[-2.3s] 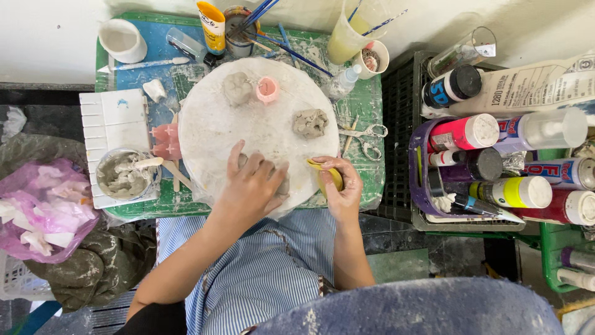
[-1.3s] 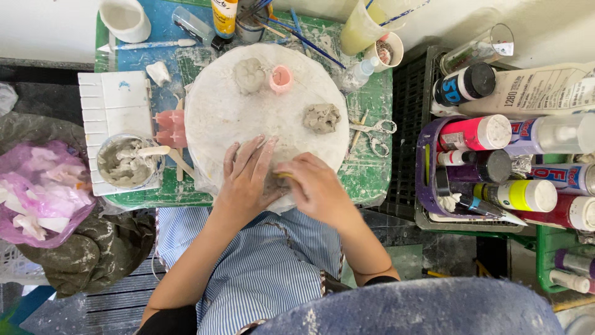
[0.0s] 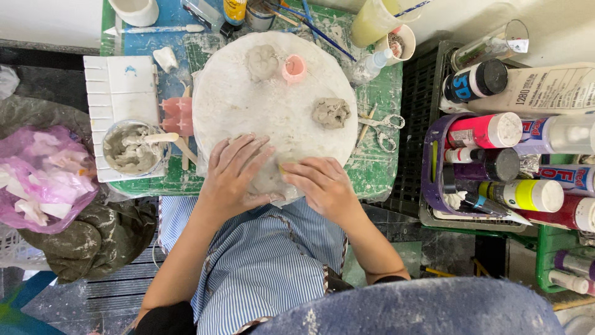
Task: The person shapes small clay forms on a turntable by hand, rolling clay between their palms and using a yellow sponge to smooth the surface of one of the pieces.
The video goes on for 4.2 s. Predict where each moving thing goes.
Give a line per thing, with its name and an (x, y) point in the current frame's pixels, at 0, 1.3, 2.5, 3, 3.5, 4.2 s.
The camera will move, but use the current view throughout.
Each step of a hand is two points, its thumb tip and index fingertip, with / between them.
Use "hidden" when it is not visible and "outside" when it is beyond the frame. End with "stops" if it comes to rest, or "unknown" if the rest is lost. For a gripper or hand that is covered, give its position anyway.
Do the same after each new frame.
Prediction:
round yellow sponge: (283, 169) (380, 164) (367, 177) stops
gray clay piece / coil: hidden (254, 153) (280, 179) (345, 159) (318, 160) (276, 161)
left hand: (277, 198)/(272, 149) (283, 189)/(274, 151) (279, 191)/(283, 167) (308, 134)/(309, 103) (334, 123)/(343, 87) (266, 178)/(265, 155)
right hand: (300, 183)/(288, 174) (387, 152)/(394, 145) (291, 175)/(295, 169) (370, 130)/(355, 135) (400, 131)/(371, 146) (281, 167)/(287, 151)

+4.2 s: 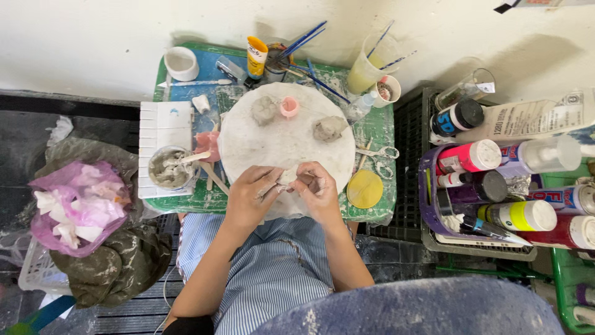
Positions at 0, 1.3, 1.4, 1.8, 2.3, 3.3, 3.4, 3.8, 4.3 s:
gray clay piece / coil: (288, 177) (279, 180) (278, 180) (290, 177) (330, 162) (297, 196) (297, 195) (297, 190) (251, 186)
small gray clay lump: hidden hidden hidden (266, 180) (272, 158) (265, 151) stops
left hand: (280, 189)/(280, 169) (266, 193)/(266, 175) (266, 191)/(266, 175) (269, 180)/(268, 167) (273, 169)/(270, 141) (307, 192)/(293, 132) (267, 173)/(276, 116) (297, 177)/(294, 131) (227, 157)/(259, 140)
right hand: (293, 182)/(298, 169) (269, 187)/(277, 172) (272, 186)/(278, 172) (290, 178)/(297, 169) (337, 152)/(331, 155) (329, 202)/(329, 140) (321, 213)/(309, 146) (329, 193)/(330, 132) (315, 133)/(327, 105)

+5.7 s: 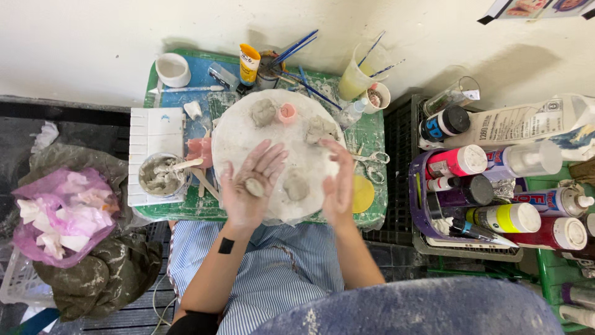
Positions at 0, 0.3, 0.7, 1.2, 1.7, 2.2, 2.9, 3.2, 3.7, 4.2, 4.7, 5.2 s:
gray clay piece / coil: (255, 187) (289, 200) (289, 200) (288, 201) (288, 201) (285, 187) (280, 192) (277, 190) (297, 186) (314, 205) (297, 204) (295, 182)
left hand: (227, 160)/(269, 142) (269, 186)/(289, 143) (306, 201)/(297, 150) (295, 197)/(286, 145) (264, 188)/(294, 141) (254, 171)/(284, 138) (275, 199)/(279, 183) (277, 200)/(276, 185) (289, 203)/(286, 181) (296, 207)/(302, 145) (272, 201)/(300, 141) (281, 163)/(292, 135)
right hand: (332, 175)/(332, 142) (305, 196)/(306, 139) (337, 188)/(335, 137) (338, 181)/(332, 143) (320, 178)/(325, 139) (335, 166)/(334, 135) (292, 199)/(291, 185) (288, 198)/(292, 172) (317, 174)/(304, 166) (338, 178)/(333, 138) (341, 195)/(337, 138) (369, 166)/(362, 133)

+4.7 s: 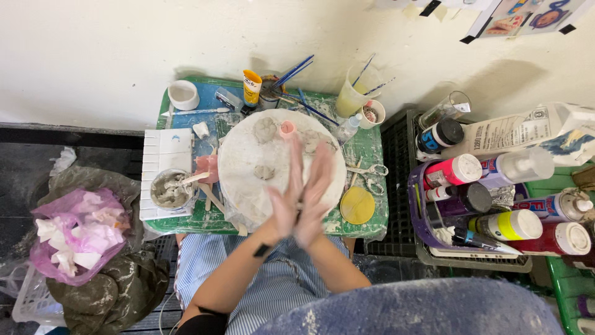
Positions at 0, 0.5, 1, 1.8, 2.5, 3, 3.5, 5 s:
gray clay piece / coil: (299, 207) (298, 188) (301, 190) (308, 215) (328, 221) (328, 190) (313, 203) (289, 194)
left hand: (276, 202)/(301, 148) (284, 169)/(294, 144) (296, 196)/(297, 175) (291, 223)/(293, 211) (323, 238)/(317, 224) (325, 197)/(314, 161) (310, 205)/(300, 158) (278, 175)/(277, 141)
right hand: (341, 197)/(337, 146) (367, 170)/(360, 141) (314, 199)/(319, 188) (315, 221)/(315, 209) (344, 208)/(330, 192) (358, 215)/(372, 176) (313, 210)/(312, 198) (310, 199)/(319, 174)

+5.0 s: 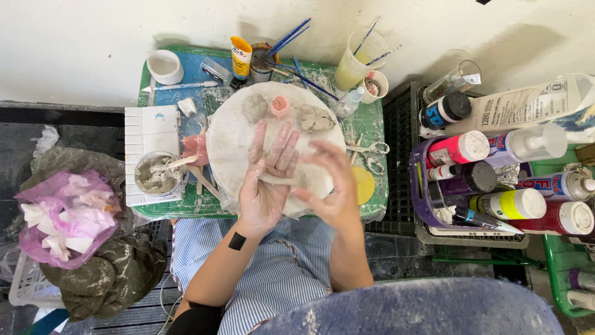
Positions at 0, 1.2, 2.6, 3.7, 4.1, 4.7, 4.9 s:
gray clay piece / coil: (277, 180) hidden (290, 187) (280, 187) (276, 184) (271, 179) (261, 179)
left hand: (263, 160)/(263, 121) (251, 183)/(262, 115) (226, 155)/(271, 119) (225, 189)/(266, 112) (216, 177)/(255, 107) (255, 148)/(261, 112) (241, 150)/(244, 111)
right hand: (300, 185)/(309, 158) (295, 164)/(306, 120) (287, 197)/(286, 184) (310, 124)/(329, 91) (279, 155)/(299, 113) (332, 115)/(332, 88) (292, 178)/(291, 153)

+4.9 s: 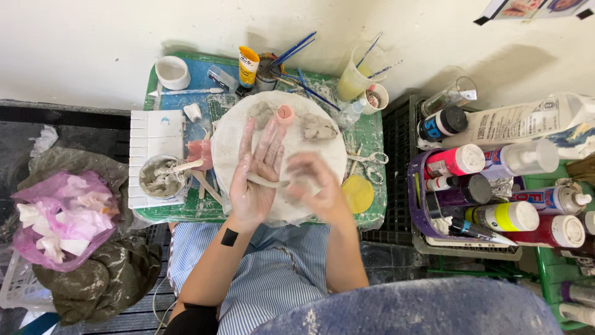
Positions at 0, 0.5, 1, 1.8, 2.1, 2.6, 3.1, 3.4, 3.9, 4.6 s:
gray clay piece / coil: (266, 182) (289, 185) (292, 185) (297, 186) (294, 191) (294, 187) (244, 184) (237, 194) (230, 184) (321, 151)
left hand: (249, 154)/(252, 118) (276, 199)/(281, 176) (278, 196)/(277, 175) (289, 202)/(288, 180) (290, 200)/(288, 186) (289, 197)/(280, 171) (176, 165)/(227, 115) (146, 176)/(184, 113) (158, 169)/(194, 109) (270, 170)/(271, 147)
right hand: (295, 183)/(295, 158) (303, 189)/(309, 175) (309, 186)/(311, 179) (306, 190)/(306, 175) (299, 199)/(298, 179) (295, 192)/(293, 181) (233, 212)/(245, 151) (224, 257)/(232, 183) (232, 224)/(232, 169) (329, 157)/(322, 137)

